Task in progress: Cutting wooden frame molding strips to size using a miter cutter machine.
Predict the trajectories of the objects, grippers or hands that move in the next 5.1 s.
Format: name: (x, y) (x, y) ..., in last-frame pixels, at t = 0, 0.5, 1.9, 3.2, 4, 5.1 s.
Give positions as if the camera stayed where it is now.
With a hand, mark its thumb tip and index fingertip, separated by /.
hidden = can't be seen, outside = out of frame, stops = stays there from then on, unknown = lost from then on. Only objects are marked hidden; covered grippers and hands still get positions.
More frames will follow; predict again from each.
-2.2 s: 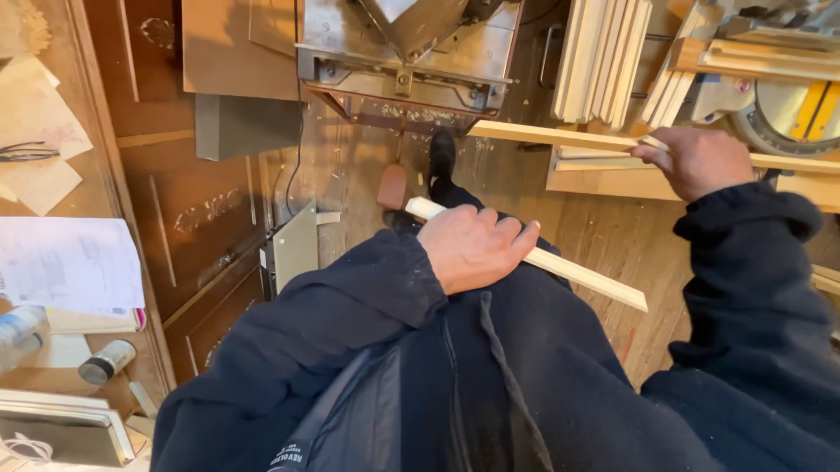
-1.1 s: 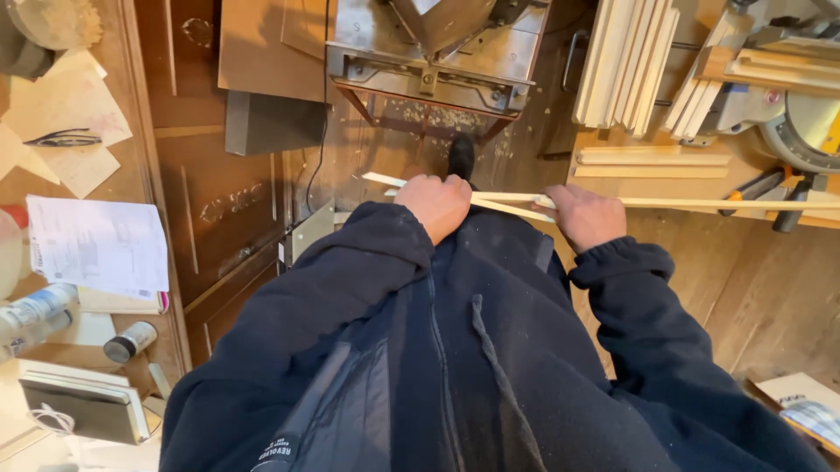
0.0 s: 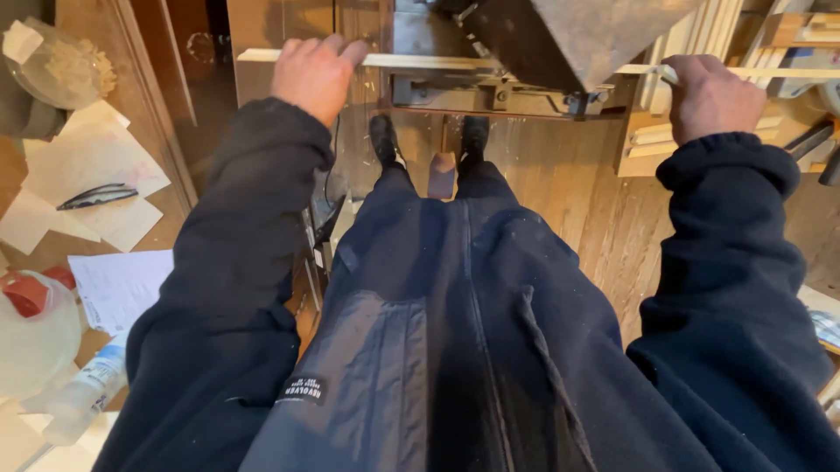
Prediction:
short wooden molding strip: (374, 60) (381, 61) (373, 76) (386, 83) (395, 81) (412, 73)
long wooden molding strip: (623, 68) (618, 73) (506, 95) (488, 98) (495, 96) (513, 89)
small white marking pen: (667, 73) (667, 80) (416, 89) (429, 89) (439, 86) (452, 80)
left hand: (345, 66)/(359, 53) (352, 64)/(363, 59) (274, 87)/(260, 58) (292, 86)/(286, 76) (304, 84)/(298, 74) (311, 71)/(305, 64)
right hand: (687, 83)/(674, 74) (674, 99)/(667, 82) (432, 102)/(412, 75) (440, 103)/(428, 77) (443, 95)/(435, 78) (451, 88)/(449, 72)

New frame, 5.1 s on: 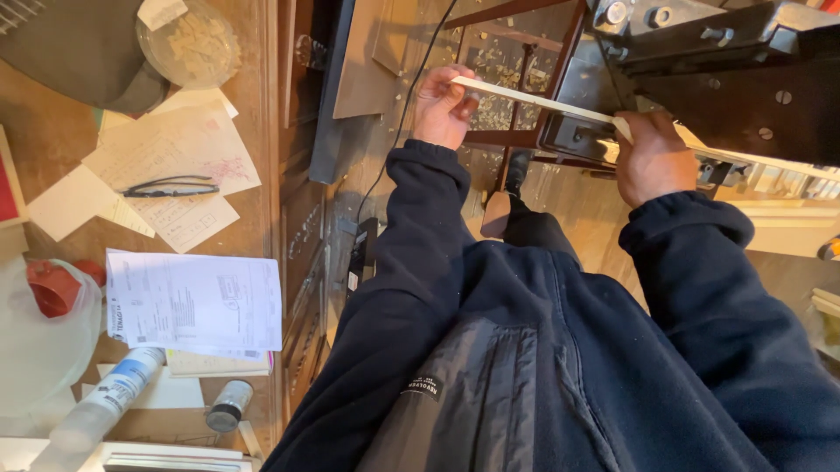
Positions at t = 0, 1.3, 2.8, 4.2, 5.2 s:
short wooden molding strip: (577, 111) (564, 90) (600, 87) stops
long wooden molding strip: (702, 149) (778, 152) (823, 148) (817, 141) (807, 138)
small white marking pen: (622, 127) (631, 148) (614, 134) hidden hidden
left hand: (455, 87)/(450, 78) (608, 96)/(609, 95) (630, 132)/(664, 107) (647, 102)/(638, 95) (649, 103)/(638, 101)
right hand: (620, 135)/(618, 118) (660, 160)/(666, 112) (620, 146)/(626, 142) (649, 149)/(676, 109) (635, 151)/(684, 98)

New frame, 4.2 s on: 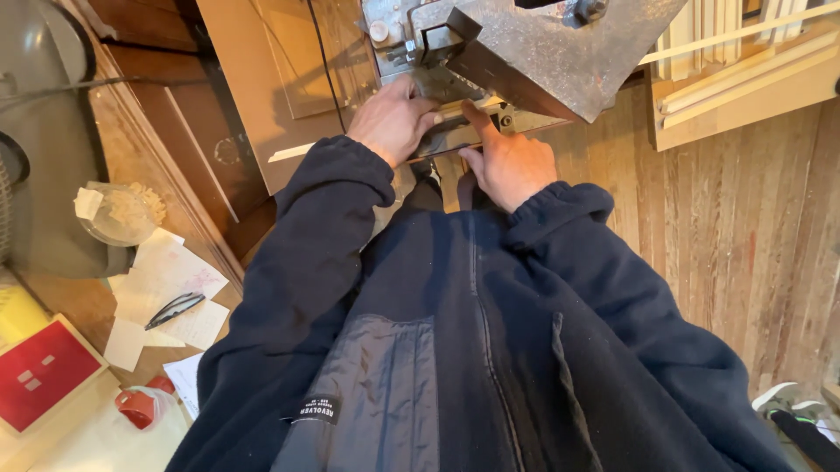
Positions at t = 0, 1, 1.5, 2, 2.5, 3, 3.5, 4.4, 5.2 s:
short wooden molding strip: (387, 127) (387, 126) (383, 126) (385, 127) (386, 136) (378, 143) (387, 134) (397, 128) (389, 120)
long wooden molding strip: (617, 66) (612, 63) (603, 62) (603, 66) (535, 105) (479, 139) (477, 136) (590, 94) (631, 52)
left hand: (439, 114)/(436, 106) (440, 115)/(437, 112) (438, 115)/(437, 114) (441, 112)/(438, 111) (417, 137)/(410, 115) (258, 180)/(241, 158) (270, 161)/(263, 146) (449, 111)/(451, 103) (453, 99)/(452, 95)
right hand: (463, 152)/(473, 102) (453, 158)/(473, 90) (443, 160)/(460, 93) (445, 153)/(466, 90) (450, 160)/(467, 106) (420, 172)/(435, 116) (426, 164)/(442, 106) (458, 162)/(471, 96) (582, 154)/(586, 154)

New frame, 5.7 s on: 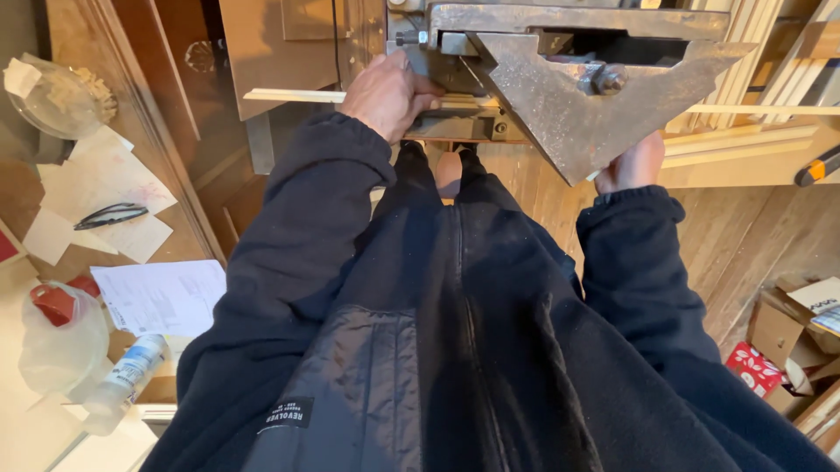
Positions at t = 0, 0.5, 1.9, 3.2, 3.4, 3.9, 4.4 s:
long wooden molding strip: (604, 106) (603, 106) (622, 110) stops
small white marking pen: (593, 174) (600, 165) (536, 232) hidden hidden hidden hidden
left hand: (432, 101)/(435, 92) (442, 100)/(443, 89) (442, 101)/(444, 96) (436, 95)/(439, 85) (436, 96)/(439, 83) (437, 93)/(444, 82) (441, 95)/(445, 72)
right hand: (637, 108)/(622, 100) (641, 103)/(626, 97) (529, 236)/(527, 229) (562, 106)/(575, 75) (580, 102)/(583, 80) (579, 107)/(576, 85) (573, 114)/(574, 90)

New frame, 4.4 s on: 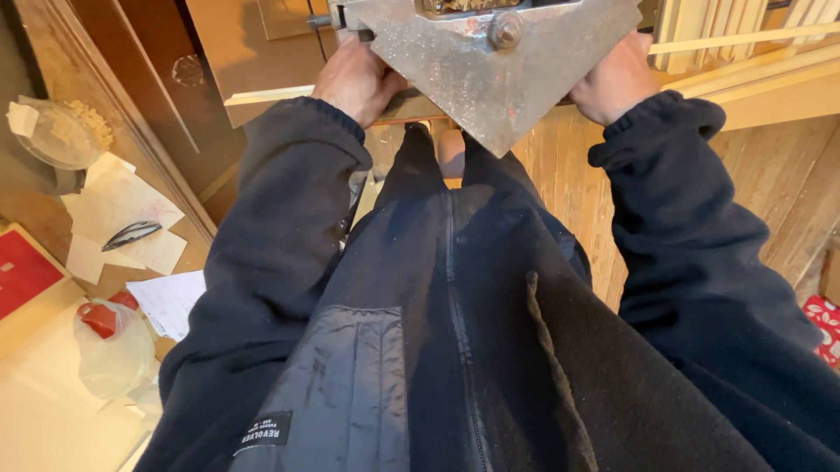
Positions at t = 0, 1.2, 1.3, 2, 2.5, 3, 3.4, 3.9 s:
long wooden molding strip: (610, 54) (604, 58) (604, 58) (591, 58) (587, 69) (577, 71) (567, 77) (562, 71)
left hand: (409, 74)/(410, 49) (404, 79)/(410, 60) (406, 79)/(410, 60) (402, 80)/(408, 66) (414, 89)/(415, 77) (412, 91)/(414, 83) (406, 91)/(412, 85) (403, 92)/(407, 82)
right hand: (559, 68)/(557, 40) (558, 70)/(553, 47) (559, 69)/(554, 47) (515, 86)/(517, 59) (523, 81)/(535, 58) (524, 83)/(537, 62) (518, 82)/(533, 58) (525, 84)/(529, 60)

